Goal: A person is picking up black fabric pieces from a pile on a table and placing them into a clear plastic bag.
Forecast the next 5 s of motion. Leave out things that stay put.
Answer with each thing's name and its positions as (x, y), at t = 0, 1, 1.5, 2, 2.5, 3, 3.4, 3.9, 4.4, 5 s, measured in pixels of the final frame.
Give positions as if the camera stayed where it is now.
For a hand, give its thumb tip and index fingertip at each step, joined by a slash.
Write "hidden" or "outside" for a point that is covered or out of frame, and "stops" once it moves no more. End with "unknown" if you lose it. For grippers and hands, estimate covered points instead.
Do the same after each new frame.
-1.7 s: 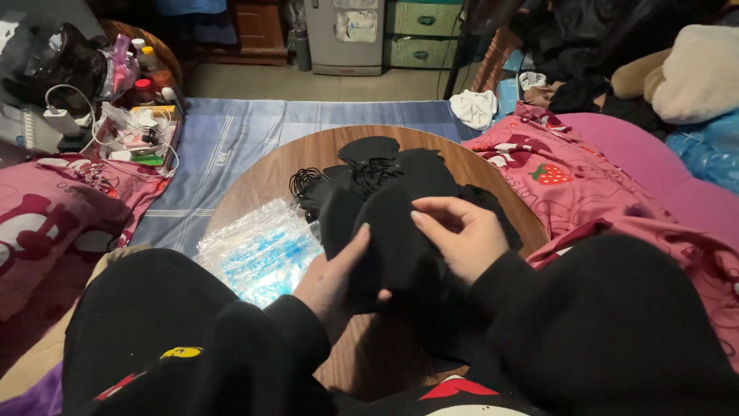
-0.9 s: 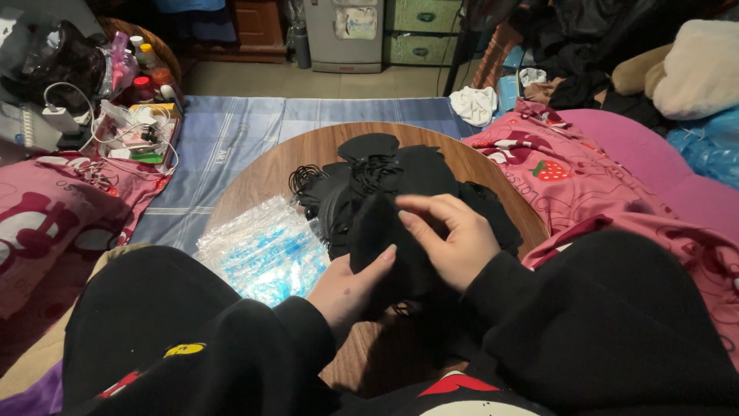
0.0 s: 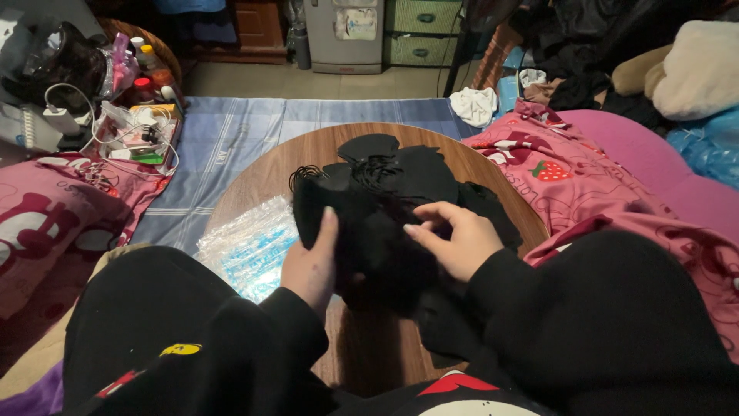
stack of black fabric masks: (335, 231) (322, 222) (322, 222) (305, 217) (359, 239) (379, 245) (376, 254) (376, 254) (388, 260) (375, 251)
black fabric mask: hidden (418, 245) (418, 245) (451, 193) (413, 239) (393, 234) hidden hidden hidden hidden
left hand: (326, 211)/(341, 229) (327, 199)/(323, 229) (335, 196)/(332, 226) (316, 182)/(315, 217) (387, 228)/(378, 249) (391, 217)/(379, 243) (382, 246)/(398, 257) (406, 243)/(392, 256) (409, 277)/(401, 294) (392, 248)/(387, 282)
right hand: (414, 233)/(418, 215) (415, 273)/(432, 251) (415, 273)/(430, 266) (478, 169)/(488, 165) (416, 202)/(424, 190) (409, 217)/(410, 200) (402, 235)/(392, 219) (399, 227)/(389, 215) (387, 233)/(382, 192) (389, 249)/(391, 197)

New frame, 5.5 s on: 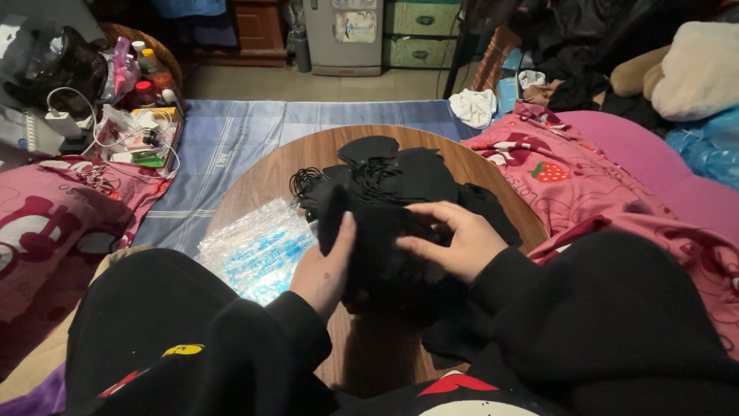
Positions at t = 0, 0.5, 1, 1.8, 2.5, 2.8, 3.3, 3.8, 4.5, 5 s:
stack of black fabric masks: (369, 245) (389, 254) (385, 251) (383, 250) (402, 246) (398, 246) (404, 256) (406, 268) (408, 238) (378, 270)
clear plastic bag: (259, 252) (259, 252) (273, 256) (255, 165) (352, 239) (352, 241) (358, 266) (350, 275) (353, 185) (361, 214)
left hand: (362, 203)/(359, 248) (352, 239)/(348, 270) (266, 256)/(265, 262) (230, 158)/(236, 167) (308, 204)/(303, 196) (336, 243)/(329, 198) (329, 229)/(334, 220) (336, 224)/(341, 229) (259, 169)/(294, 174) (359, 230)/(371, 241)
right hand: (401, 245)/(408, 211) (407, 230)/(406, 226) (408, 226)/(410, 227) (417, 216)/(415, 221) (424, 211)/(426, 226) (422, 214)/(428, 231) (414, 223)/(417, 237) (410, 238)/(413, 248) (419, 215)/(422, 209) (392, 260)/(381, 252)

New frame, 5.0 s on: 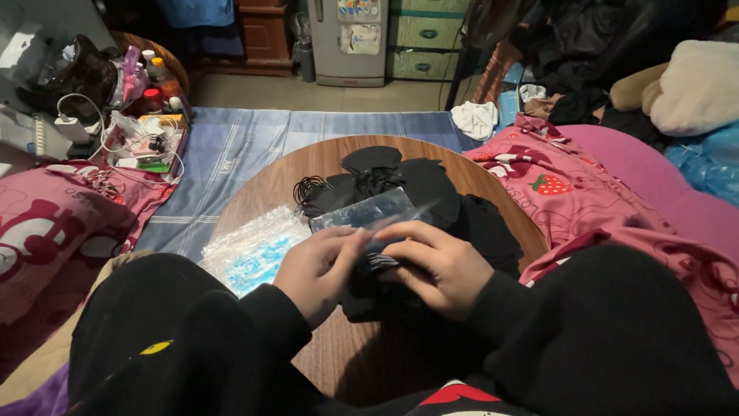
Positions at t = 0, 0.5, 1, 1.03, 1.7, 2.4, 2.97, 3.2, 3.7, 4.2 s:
stack of black fabric masks: (381, 277) (377, 279) (376, 279) (376, 279) (399, 279) (406, 256) (401, 249) (396, 250) (396, 258) (399, 270)
clear plastic bag: (369, 222) (364, 219) (364, 220) (364, 220) (360, 201) (366, 219) (378, 223) (382, 229) (394, 246) (406, 266)
left hand: (363, 237)/(374, 249) (358, 234)/(370, 256) (362, 234)/(375, 262) (361, 235)/(374, 261) (376, 256)/(381, 219) (389, 263)/(390, 231) (415, 287)/(419, 249) (431, 298)/(436, 255) (459, 328)/(464, 278) (358, 239)/(356, 258)
right hand: (395, 268)/(385, 259) (387, 274)/(381, 266) (388, 275)/(380, 265) (388, 277)/(381, 266) (403, 244)/(403, 247) (420, 228)/(406, 228) (425, 247)/(416, 239) (424, 247)/(420, 238) (415, 252)/(421, 235) (394, 268)/(405, 240)

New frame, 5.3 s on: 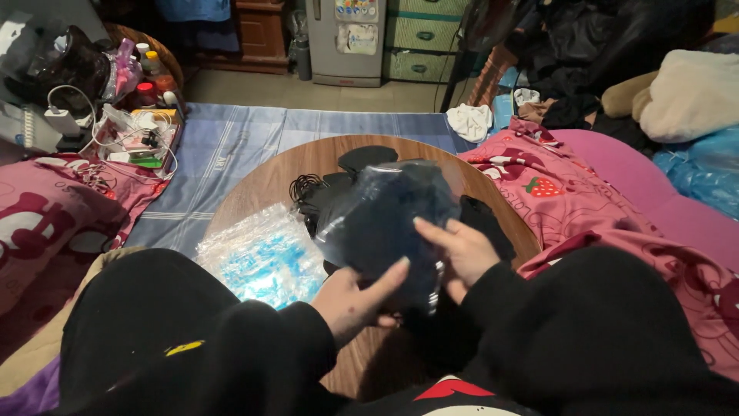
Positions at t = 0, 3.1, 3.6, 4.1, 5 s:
left hand: (407, 260)/(393, 271) (371, 272)/(381, 288) (370, 273)/(377, 291) (373, 278)/(378, 294) (382, 287)/(377, 300)

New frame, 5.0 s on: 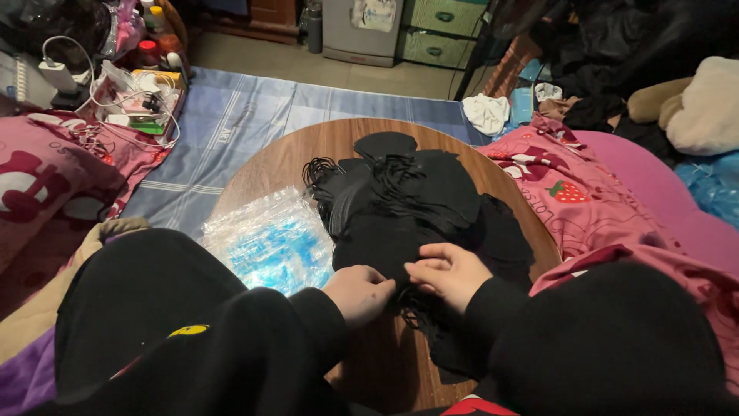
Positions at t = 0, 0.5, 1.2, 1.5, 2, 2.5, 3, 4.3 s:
bundle of black masks with ear loops: (381, 248) (424, 212) (433, 209) (450, 208) stops
black fabric mask: hidden hidden hidden (446, 228) (446, 234) (407, 246) (400, 237) (387, 250)
left hand: (392, 279)/(384, 292) (394, 308)/(406, 309) (402, 298)/(398, 305) (402, 298)/(398, 307) (400, 276)/(398, 290) (400, 239)/(387, 204) (362, 217)/(368, 244) (408, 230)/(400, 257)
right hand: (407, 270)/(423, 252) (463, 216)/(473, 203) (453, 251)/(481, 230) (452, 250)/(481, 232) (460, 230)/(478, 221) (424, 253)/(418, 241) (442, 228)/(451, 207) (447, 251)/(478, 235)

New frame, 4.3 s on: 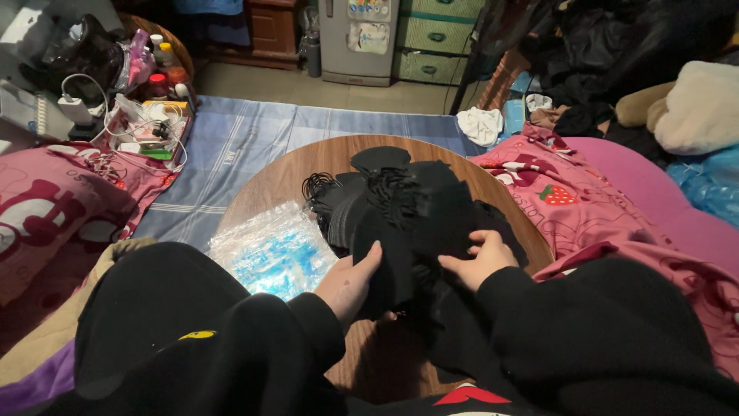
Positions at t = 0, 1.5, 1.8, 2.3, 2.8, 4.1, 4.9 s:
black fabric mask: (381, 257) (350, 234) (366, 250) (392, 264) (394, 266) (388, 262) (385, 262)
black fabric mask: (445, 225) (454, 208) (453, 228) (402, 255) (402, 257) hidden hidden
left hand: (399, 235)/(395, 263) (356, 218)/(356, 246) (378, 227)/(370, 254) (420, 260)/(415, 277) (399, 267)/(405, 289) (397, 261)/(394, 285) (393, 254)/(391, 278)
right hand: (444, 257)/(474, 240) (460, 205)/(474, 208) (470, 201)/(483, 202) (412, 251)/(408, 222) (412, 254)/(405, 227) (443, 258)/(476, 234) (423, 265)/(447, 247)

